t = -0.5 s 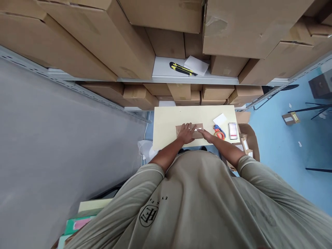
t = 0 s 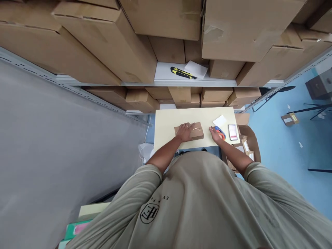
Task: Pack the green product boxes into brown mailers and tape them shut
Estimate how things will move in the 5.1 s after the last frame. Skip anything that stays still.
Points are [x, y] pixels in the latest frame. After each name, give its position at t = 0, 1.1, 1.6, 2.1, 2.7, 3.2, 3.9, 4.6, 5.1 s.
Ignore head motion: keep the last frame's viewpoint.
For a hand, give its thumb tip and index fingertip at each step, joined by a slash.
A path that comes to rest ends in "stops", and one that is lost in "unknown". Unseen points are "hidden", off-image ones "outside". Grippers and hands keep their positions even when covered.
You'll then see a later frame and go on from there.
flat brown cardboard mailer: [189, 131] [195, 131] stops
blue and orange tape dispenser: [220, 133] [220, 133] [219, 134] [217, 129] [214, 120] [212, 124] [213, 110] [194, 109] [191, 113]
right hand: [209, 127]/[210, 126] [205, 131]/[205, 133] [219, 136]/[220, 135] unknown

